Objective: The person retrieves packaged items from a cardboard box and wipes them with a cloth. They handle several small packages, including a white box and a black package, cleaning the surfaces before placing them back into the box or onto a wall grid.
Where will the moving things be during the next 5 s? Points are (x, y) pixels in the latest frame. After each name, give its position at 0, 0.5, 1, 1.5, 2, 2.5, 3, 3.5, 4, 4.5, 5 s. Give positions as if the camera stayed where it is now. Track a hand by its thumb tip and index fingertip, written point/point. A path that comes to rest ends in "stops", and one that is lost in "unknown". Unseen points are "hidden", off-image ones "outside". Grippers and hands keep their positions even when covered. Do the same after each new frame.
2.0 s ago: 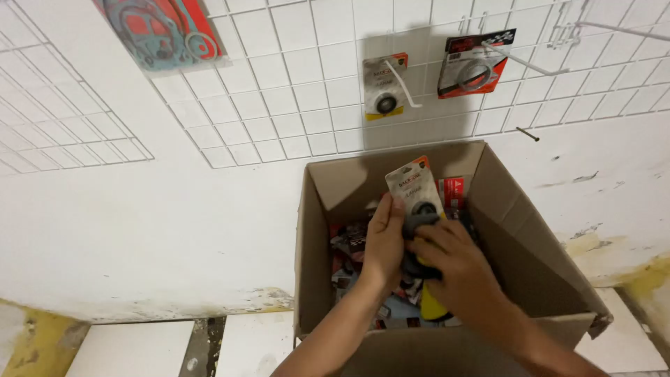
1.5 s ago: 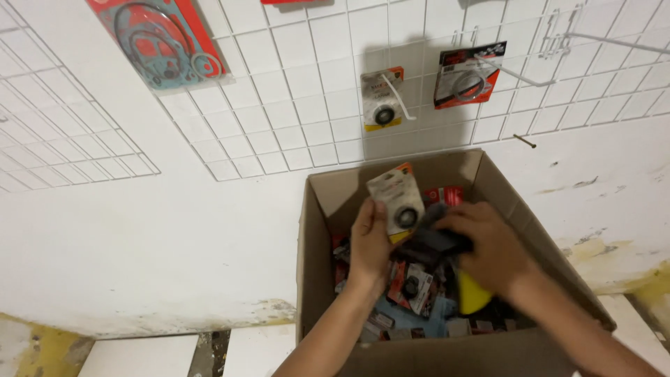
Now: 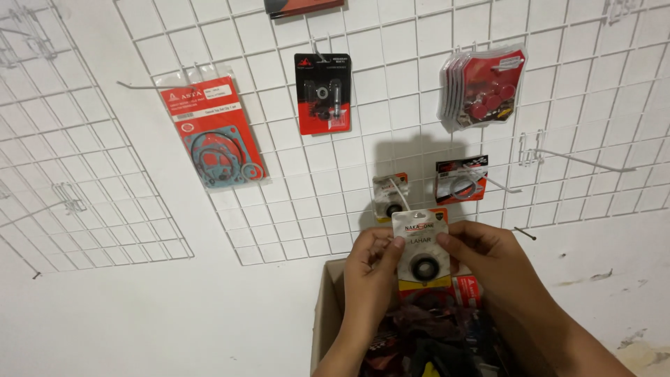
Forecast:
white and yellow bearing package: (422, 249) (415, 242) (406, 220) (399, 206) (396, 206) (387, 216) stops
gray and yellow cloth: (433, 362) (433, 362) (433, 362) (433, 362) (433, 362) (433, 362) outside hidden hidden hidden hidden
left hand: (401, 239)/(401, 239) (396, 235)/(397, 234) (391, 216)/(390, 214) (384, 201)/(381, 199) (382, 206)/(380, 204) (393, 256)/(388, 254) (390, 352)/(384, 355) outside outside outside outside
right hand: (441, 239)/(432, 240) (434, 232)/(429, 234) (422, 216)/(423, 211) (412, 197)/(414, 195) (412, 201)/(415, 198) (419, 282)/(419, 273) outside/(419, 375) (455, 361)/(441, 340) (462, 374)/(436, 342) stops

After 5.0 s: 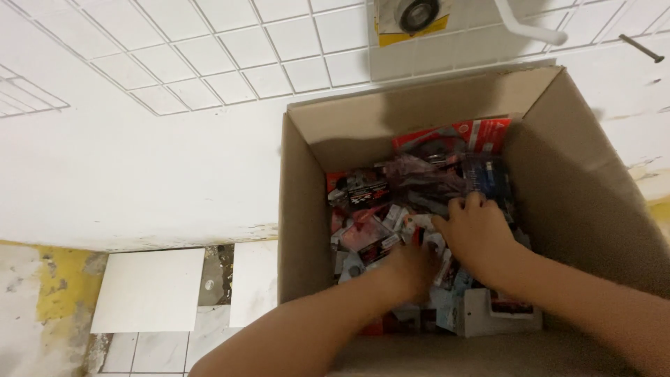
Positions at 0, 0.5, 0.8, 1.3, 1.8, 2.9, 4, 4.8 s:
gray and yellow cloth: hidden (490, 264) (497, 271) hidden hidden (481, 256) hidden (533, 295)
dark gray package with red stripe: (511, 302) (511, 302) (511, 302) (511, 302) (511, 302) (511, 302) (521, 300) (428, 279)
left hand: (422, 289)/(422, 269) (422, 261)/(434, 234) (405, 245)/(409, 229) (410, 244)/(401, 219) (427, 228)/(418, 223) (411, 229)/(411, 222) (480, 267)/(474, 249) (440, 233)/(422, 227)
right hand: (471, 254)/(440, 214) (476, 239)/(453, 195) (481, 230)/(460, 192) (476, 238)/(452, 199) (482, 248)/(452, 197) (467, 202)/(446, 162) (469, 212)/(448, 173) (451, 258)/(438, 211)

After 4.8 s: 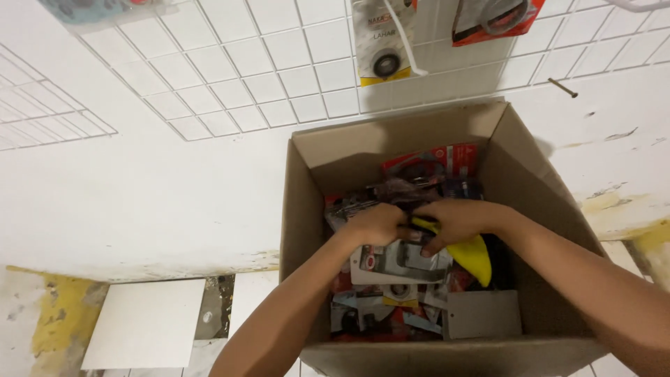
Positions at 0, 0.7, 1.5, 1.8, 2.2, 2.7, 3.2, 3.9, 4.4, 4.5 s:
gray and yellow cloth: (466, 249) (500, 217) (452, 179) (393, 226) (411, 194) (410, 197) (419, 199) (419, 203) (432, 187) (421, 199)
dark gray package with red stripe: (400, 262) (430, 217) (395, 177) (375, 175) (390, 204) (407, 190) (403, 215) (410, 213) (414, 217) (410, 220)
left hand: (415, 236)/(401, 234) (409, 210)/(396, 218) (361, 154)/(385, 151) (338, 160)/(392, 159) (356, 160)/(409, 163) (372, 170)/(409, 168) (379, 175)/(423, 182) (382, 177)/(417, 181) (391, 173)/(418, 180) (391, 173)/(425, 184)
right hand: (424, 256)/(414, 220) (439, 199)/(445, 179) (450, 133)/(465, 114) (414, 248)/(378, 243) (423, 197)/(385, 157) (421, 229)/(366, 209) (427, 200)/(393, 166) (422, 209)/(388, 178) (429, 186)/(410, 146) (426, 202)/(402, 170)

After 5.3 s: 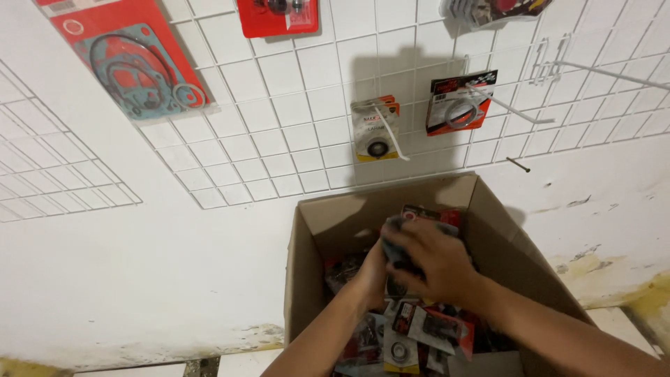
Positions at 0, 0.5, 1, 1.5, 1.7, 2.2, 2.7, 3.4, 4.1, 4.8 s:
gray and yellow cloth: (408, 246) (422, 245) (436, 249) (429, 277) (427, 268) (406, 274) (397, 254) (421, 243) (423, 242) (416, 285)
dark gray package with red stripe: (412, 251) (412, 260) (404, 246) (381, 231) (392, 240) (365, 233) (390, 241) (406, 250) (424, 263) (404, 248)
left hand: (388, 228)/(421, 238) (382, 220)/(427, 235) (363, 215)/(411, 216) (346, 210)/(393, 206) (359, 216)/(397, 216) (328, 214)/(377, 210) (374, 222)/(407, 227) (391, 216)/(427, 219) (390, 222)/(427, 223) (374, 219)/(418, 221)
right hand: (395, 269)/(387, 232) (410, 255)/(394, 232) (421, 232)/(419, 209) (407, 245)/(414, 239) (411, 236)/(417, 228) (400, 283)/(391, 252) (401, 283)/(391, 253) (411, 216)/(417, 196) (452, 257)/(419, 207) (442, 314)/(403, 275)

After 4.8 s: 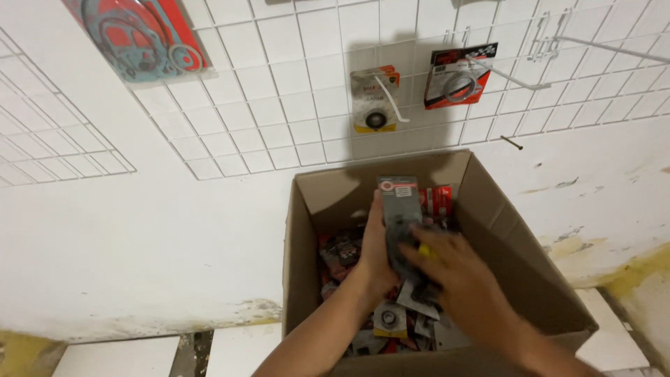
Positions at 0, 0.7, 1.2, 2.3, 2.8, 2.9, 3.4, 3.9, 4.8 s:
gray and yellow cloth: (416, 257) (416, 239) (421, 261) (411, 245) (420, 255) (420, 256) (413, 208) (422, 216) (432, 228)
dark gray package with red stripe: (403, 222) (403, 218) (389, 211) (400, 219) (402, 224) (400, 224) (417, 241) (411, 230) (413, 223)
left hand: (374, 192)/(418, 195) (375, 191)/(419, 196) (347, 194)/(404, 184) (371, 195)/(414, 199) (376, 201)/(420, 207) (372, 196)/(417, 201) (392, 199)/(431, 204) (382, 192)/(414, 202) (385, 178)/(431, 188)
right hand: (440, 284)/(404, 246) (442, 277)/(410, 226) (449, 293)/(415, 259) (441, 279)/(392, 235) (446, 289)/(400, 247) (448, 295)/(402, 249) (438, 227)/(412, 186) (445, 238)/(427, 187) (450, 240)/(445, 192)

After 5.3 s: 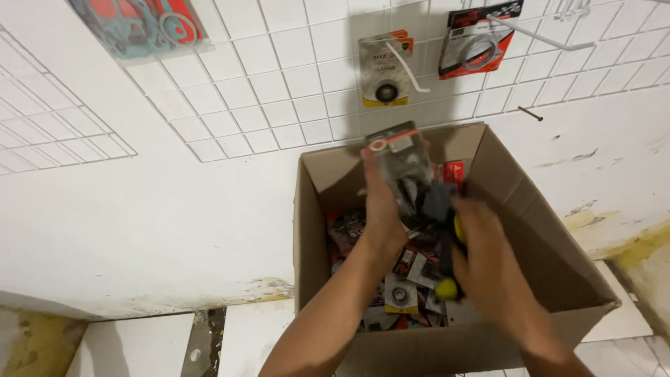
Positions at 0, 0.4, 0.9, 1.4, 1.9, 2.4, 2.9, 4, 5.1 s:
gray and yellow cloth: (446, 230) (450, 225) (432, 221) (433, 239) (438, 231) (440, 233) (444, 219) (451, 186) (445, 197)
dark gray package with red stripe: (403, 178) (403, 186) (422, 189) (422, 204) (432, 208) (435, 208) (441, 219) (441, 215) (436, 205)
left hand: (365, 151)/(427, 149) (357, 163)/(419, 151) (379, 159)/(445, 159) (384, 171)/(439, 184) (398, 169)/(453, 182) (406, 175)/(449, 190) (418, 183)/(454, 199) (416, 176)/(458, 187) (399, 169)/(446, 175)
right hand: (454, 250)/(454, 199) (472, 258)/(451, 208) (456, 269)/(430, 215) (453, 283)/(420, 223) (457, 276)/(425, 224) (459, 276)/(429, 229) (467, 243)/(436, 204) (471, 211)/(453, 164) (471, 221)/(447, 181)

